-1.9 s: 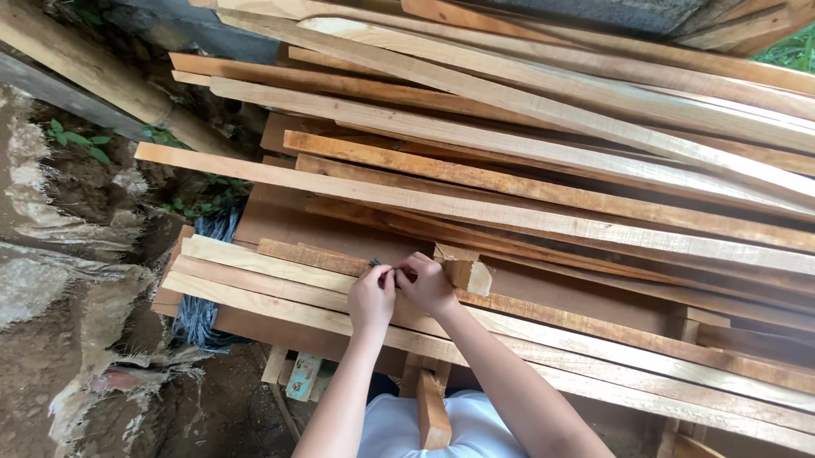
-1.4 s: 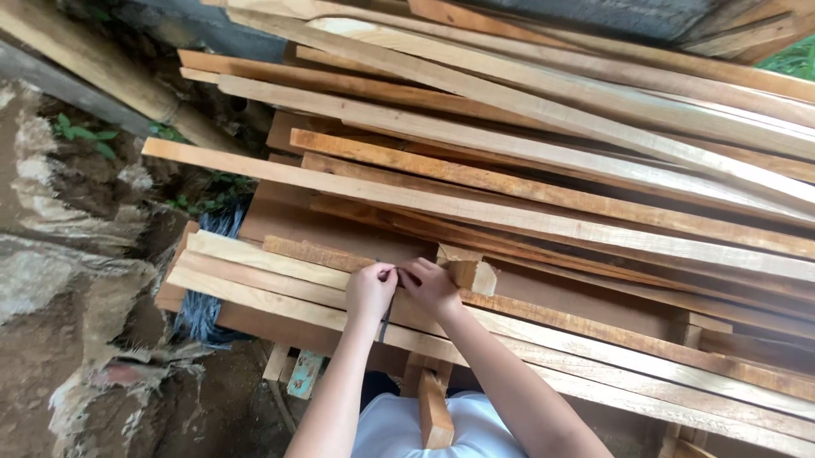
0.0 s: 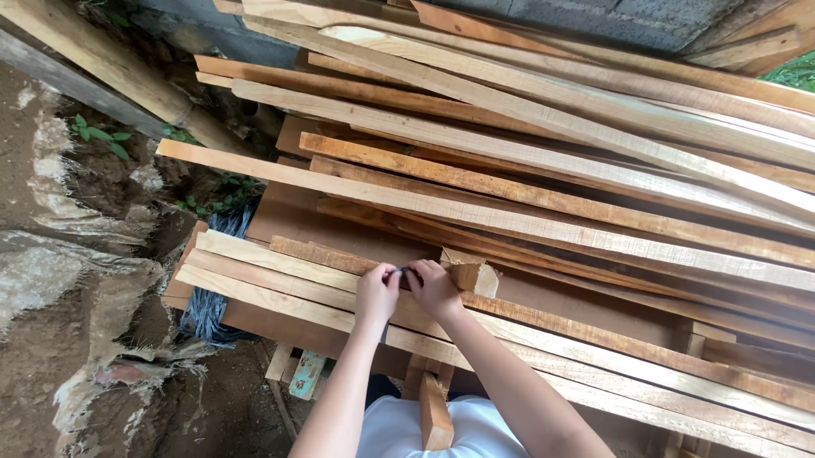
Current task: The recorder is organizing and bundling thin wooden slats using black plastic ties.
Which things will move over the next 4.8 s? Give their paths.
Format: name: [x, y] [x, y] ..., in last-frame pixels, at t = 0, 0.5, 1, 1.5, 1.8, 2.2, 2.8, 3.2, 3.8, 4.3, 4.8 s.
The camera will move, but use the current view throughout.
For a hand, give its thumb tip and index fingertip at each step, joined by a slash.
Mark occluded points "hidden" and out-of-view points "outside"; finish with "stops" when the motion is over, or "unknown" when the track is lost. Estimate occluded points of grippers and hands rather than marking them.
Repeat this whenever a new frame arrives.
black plastic tie: [399, 276] [391, 271] [387, 279] [397, 281] [408, 263] [409, 259] [396, 262] [393, 277] [399, 256] [393, 264] [391, 280]
left hand: [400, 276]/[397, 276] [394, 277]/[392, 280] [379, 288]/[367, 275] [401, 292]/[396, 286] [405, 275]/[403, 270] [416, 270]/[412, 267] [401, 264]/[395, 267] [400, 261]/[396, 259] [400, 258]/[397, 265] [397, 272]/[392, 273] [395, 272]/[391, 273]
right hand: [409, 274]/[407, 271] [419, 281]/[403, 269] [406, 277]/[399, 271] [410, 263]/[405, 260] [418, 247]/[415, 250] [408, 251]/[402, 249] [402, 271]/[400, 267] [400, 271]/[398, 270] [401, 264]/[398, 276] [399, 266]/[406, 263] [405, 279]/[401, 276]

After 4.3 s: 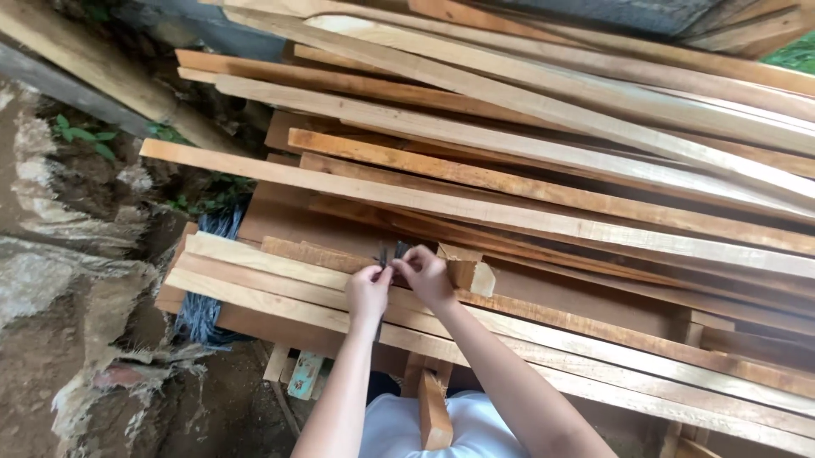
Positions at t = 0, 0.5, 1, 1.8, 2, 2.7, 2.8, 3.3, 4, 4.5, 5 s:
black plastic tie: [388, 262] [386, 279] [387, 277] [387, 271] [388, 270] [396, 264] [396, 258] [397, 279] [398, 263] [401, 259] [392, 284]
left hand: [393, 270]/[388, 271] [390, 271]/[387, 271] [389, 269]/[385, 266] [388, 264]/[386, 266] [390, 265]/[390, 270] [391, 261]/[397, 266] [390, 250]/[400, 267] [402, 289]/[399, 308] [388, 253]/[398, 274] [402, 260]/[397, 283] [382, 260]/[386, 269]
right hand: [394, 265]/[401, 261] [401, 277]/[396, 275] [401, 279]/[397, 278] [395, 274]/[390, 258] [398, 264]/[396, 260] [401, 252]/[404, 253] [404, 252]/[406, 256] [399, 257]/[406, 262] [400, 265]/[402, 267] [407, 265]/[401, 269] [400, 259]/[400, 258]

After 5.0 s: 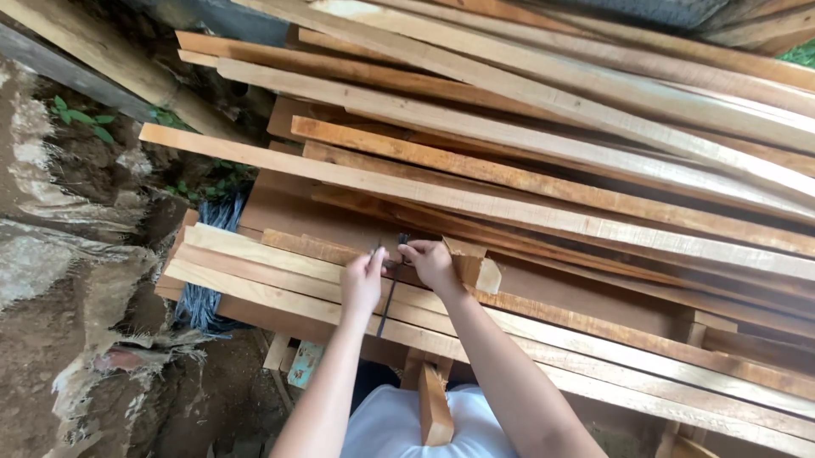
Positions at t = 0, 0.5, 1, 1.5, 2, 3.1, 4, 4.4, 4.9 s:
black plastic tie: [393, 277] [393, 254] [395, 263] [397, 264] [397, 266] [399, 264] [395, 271] [392, 271] [394, 264]
left hand: [384, 253]/[387, 261] [397, 229]/[393, 245] [385, 257]/[393, 247] [387, 264]/[392, 264] [394, 260]/[392, 261] [396, 261]/[397, 262] [393, 263]/[394, 264] [384, 253]/[387, 254] [380, 276]/[364, 253]
right hand: [402, 251]/[402, 251] [400, 252]/[398, 259] [400, 256]/[398, 261] [403, 255]/[400, 259] [403, 255]/[402, 255] [406, 265]/[409, 266] [406, 272]/[400, 265] [404, 275]/[399, 274] [389, 266]/[402, 260]

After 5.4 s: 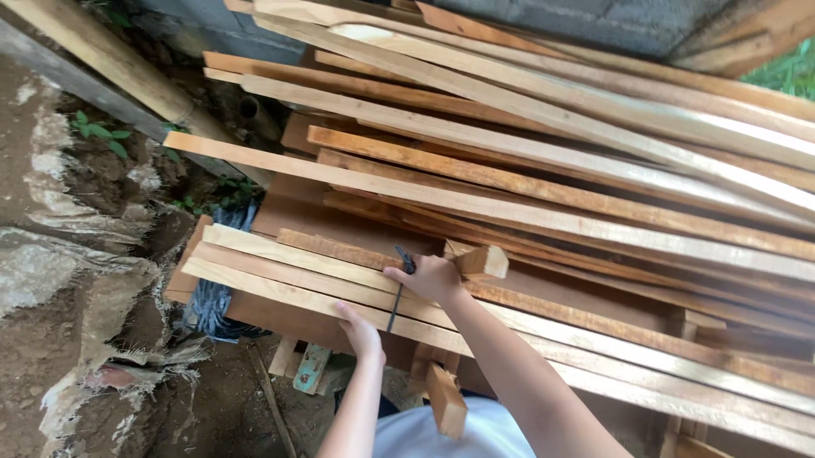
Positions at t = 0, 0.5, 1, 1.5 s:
left hand: [339, 294]/[341, 311] [306, 318]/[307, 318] [206, 299]/[210, 292] [220, 290]/[221, 289]
right hand: [387, 274]/[417, 280] [354, 251]/[361, 234] [237, 297]/[253, 301] [246, 280]/[256, 294]

